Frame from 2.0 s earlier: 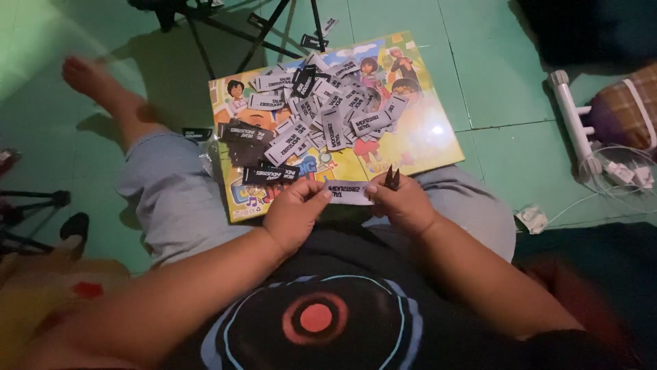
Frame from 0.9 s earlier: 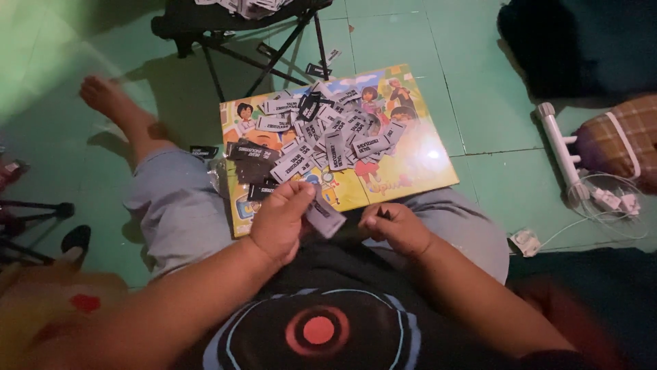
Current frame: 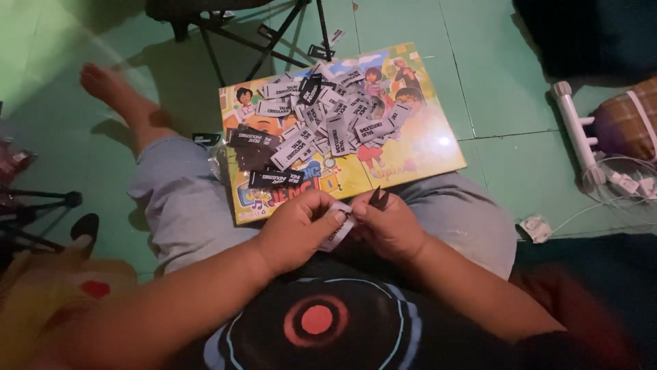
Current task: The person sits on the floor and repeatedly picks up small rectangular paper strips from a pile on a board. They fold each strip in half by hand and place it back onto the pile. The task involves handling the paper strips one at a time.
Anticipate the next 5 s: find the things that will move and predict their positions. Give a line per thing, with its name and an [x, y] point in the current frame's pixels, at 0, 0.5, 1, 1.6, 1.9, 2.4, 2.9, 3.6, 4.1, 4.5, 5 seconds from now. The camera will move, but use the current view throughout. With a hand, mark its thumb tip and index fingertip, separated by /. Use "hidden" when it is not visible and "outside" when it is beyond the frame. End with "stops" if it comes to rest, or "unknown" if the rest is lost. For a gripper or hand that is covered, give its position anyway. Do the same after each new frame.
black thread snips: [378, 200] [362, 209] [373, 199] [367, 202] [386, 162] [380, 165] [361, 186] [363, 177] [350, 204] [341, 213] [340, 215]
grey and black printed label: [337, 226] [324, 226] [332, 227] [338, 231] [349, 182] [362, 148] stops
grey and black printed label: hidden hidden hidden hidden hidden [258, 184] [267, 179] [309, 210] [308, 210] [314, 214] [316, 215]
left hand: [337, 210]/[341, 208] [333, 199]/[338, 202] [340, 215]/[337, 215] [336, 225]/[335, 225] [332, 231]/[329, 226] [285, 196]/[280, 188] [274, 174]/[272, 172] [304, 200]/[310, 199] [319, 197]/[318, 197] [323, 202]/[328, 205] [326, 210]/[328, 211]
right hand: [355, 209]/[352, 212] [365, 205]/[337, 214] [348, 209]/[352, 209] [350, 214]/[347, 212] [360, 163]/[363, 166] [360, 172]/[364, 167] [350, 191]/[350, 188] [365, 174]/[349, 180] [355, 204]/[337, 215] [342, 216]/[341, 230] [340, 219]/[335, 231]

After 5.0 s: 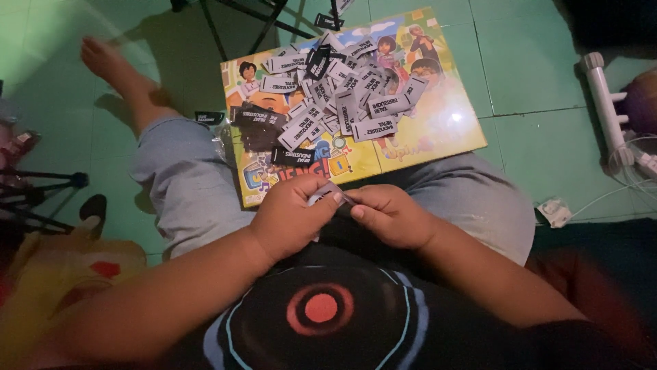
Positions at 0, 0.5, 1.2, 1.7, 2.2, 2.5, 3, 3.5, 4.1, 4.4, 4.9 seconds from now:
black thread snips: [350, 199] [350, 199] [348, 198] [349, 199] [348, 200] [348, 200] [351, 191] [352, 199] [390, 164] [388, 167] [381, 170]
grey and black printed label: [324, 199] [324, 200] [323, 200] [324, 201] [323, 201] [325, 202] [328, 202] [334, 209] [348, 185] [345, 184] [342, 182]
left hand: [335, 194]/[338, 195] [335, 193]/[338, 196] [336, 197]/[341, 197] [336, 196]/[341, 199] [336, 200]/[340, 200] [340, 203]/[343, 203] [340, 201]/[342, 203] [351, 222]/[349, 207] [336, 186]/[331, 182] [328, 176]/[327, 181] [325, 174]/[320, 173]
right hand: [350, 203]/[345, 216] [351, 204]/[344, 217] [350, 199]/[351, 218] [351, 203]/[346, 216] [352, 205]/[347, 217] [353, 204]/[343, 214] [354, 194]/[348, 198] [352, 202]/[350, 196] [375, 176]/[375, 176] [370, 178]/[368, 179] [365, 183]/[364, 183]

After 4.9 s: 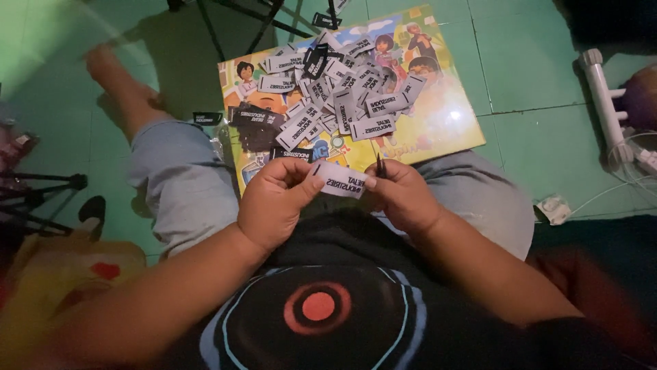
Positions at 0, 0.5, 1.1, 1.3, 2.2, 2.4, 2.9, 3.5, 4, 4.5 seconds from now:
black thread snips: [380, 168] [382, 158] [393, 139] [386, 145] [370, 159] [365, 160] [362, 189] [367, 187] [351, 204] [356, 197]
grey and black printed label: [340, 180] [346, 170] [373, 112] stops
grey and black printed label: [292, 155] [292, 155] [296, 159] [298, 159] [259, 153] [283, 169] [329, 189] [329, 184] [333, 192] [326, 214]
left hand: [323, 172]/[318, 171] [301, 165]/[296, 150] [292, 175]/[290, 156] [291, 168]/[289, 159] [262, 150]/[280, 153] [289, 161]/[313, 172] [340, 188]/[345, 201] [323, 179]/[326, 192] [318, 176]/[328, 183] [324, 184]/[332, 178]
right hand: [364, 181]/[362, 181] [362, 171]/[364, 173] [382, 140]/[379, 143] [377, 147]/[374, 147] [360, 159]/[357, 157] [358, 169]/[353, 170] [350, 205]/[350, 205] [352, 203]/[352, 200] [344, 217]/[345, 216] [361, 196]/[348, 209]

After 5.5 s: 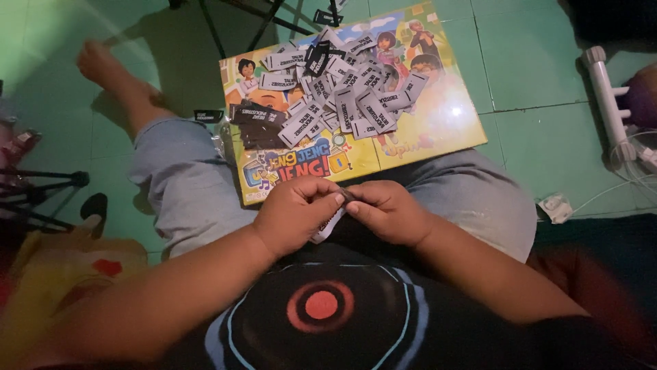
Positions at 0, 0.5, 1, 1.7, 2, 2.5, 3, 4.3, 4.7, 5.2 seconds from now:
black thread snips: [348, 196] [348, 197] [348, 196] [357, 183] [355, 185] [351, 194] [348, 194] [390, 142] [410, 133] [383, 153]
grey and black printed label: [328, 221] [328, 221] [330, 221] [332, 219] [335, 221] [333, 220] [332, 221] [355, 151] [380, 114] [380, 114]
left hand: [339, 194]/[341, 192] [338, 198]/[342, 196] [341, 198]/[343, 195] [342, 199]/[344, 198] [345, 209]/[345, 207] [342, 196]/[347, 196] [343, 200]/[348, 199] [333, 205]/[333, 202] [263, 150]/[258, 136] [256, 132]/[245, 122]
right hand: [350, 202]/[340, 206] [347, 203]/[342, 209] [348, 203]/[343, 210] [363, 183]/[350, 191] [352, 201]/[347, 196] [356, 201]/[345, 204] [354, 198]/[343, 201] [370, 149]/[377, 137] [388, 135]/[399, 129] [370, 160]/[371, 158]

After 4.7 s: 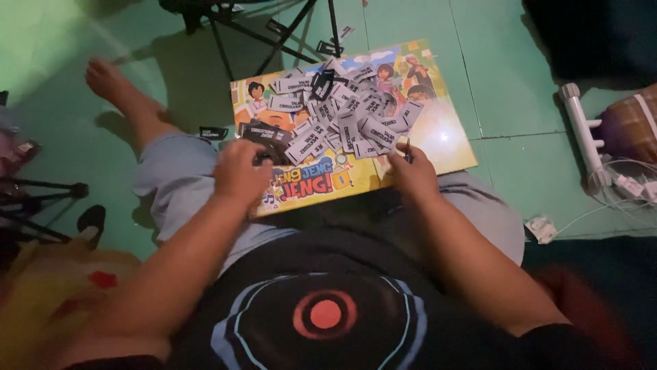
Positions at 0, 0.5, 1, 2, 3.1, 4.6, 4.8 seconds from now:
black thread snips: [407, 153] [381, 172] [378, 172] [373, 175] [373, 177] [393, 190] [389, 198]
stack of printed labels: [267, 142] [266, 142] [275, 129] [272, 135] [274, 133] [269, 136] [269, 136]
grey and black printed label: hidden hidden hidden hidden [286, 154] [363, 204] [354, 232]
left hand: [268, 165]/[263, 152] [261, 148]/[250, 139] [260, 118]/[256, 114] [277, 159]/[275, 158] [283, 150]/[279, 151] [338, 208]/[346, 185] [362, 217]/[363, 206]
right hand: [387, 154]/[396, 150] [370, 178]/[370, 175] [370, 176]/[368, 174] [366, 179]/[364, 176] [365, 179]/[364, 176] [374, 207]/[368, 202] [367, 214]/[365, 211]

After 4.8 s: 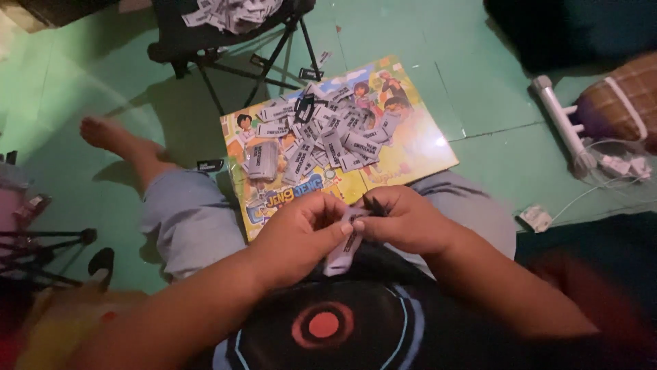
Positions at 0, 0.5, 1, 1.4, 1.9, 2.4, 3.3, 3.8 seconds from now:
black thread snips: [375, 207] [337, 252] [349, 253] [368, 232] [376, 243] [384, 251] [371, 261] [366, 261]
grey and black printed label: [345, 243] [300, 274] [305, 275] [308, 260] [304, 272] [303, 281] [333, 312] [331, 310]
left hand: [349, 227]/[350, 217] [297, 248]/[295, 249] [272, 260]/[274, 256] [290, 254]/[289, 247] [277, 263]/[281, 261] [277, 279]/[278, 278] [319, 324]/[319, 322] [317, 323]/[313, 318]
right hand: [356, 224]/[354, 222] [312, 281]/[316, 266] [320, 279]/[327, 271] [339, 265]/[337, 225] [344, 265]/[351, 257] [346, 272]/[352, 264] [340, 273]/[338, 272] [336, 272]/[338, 270]

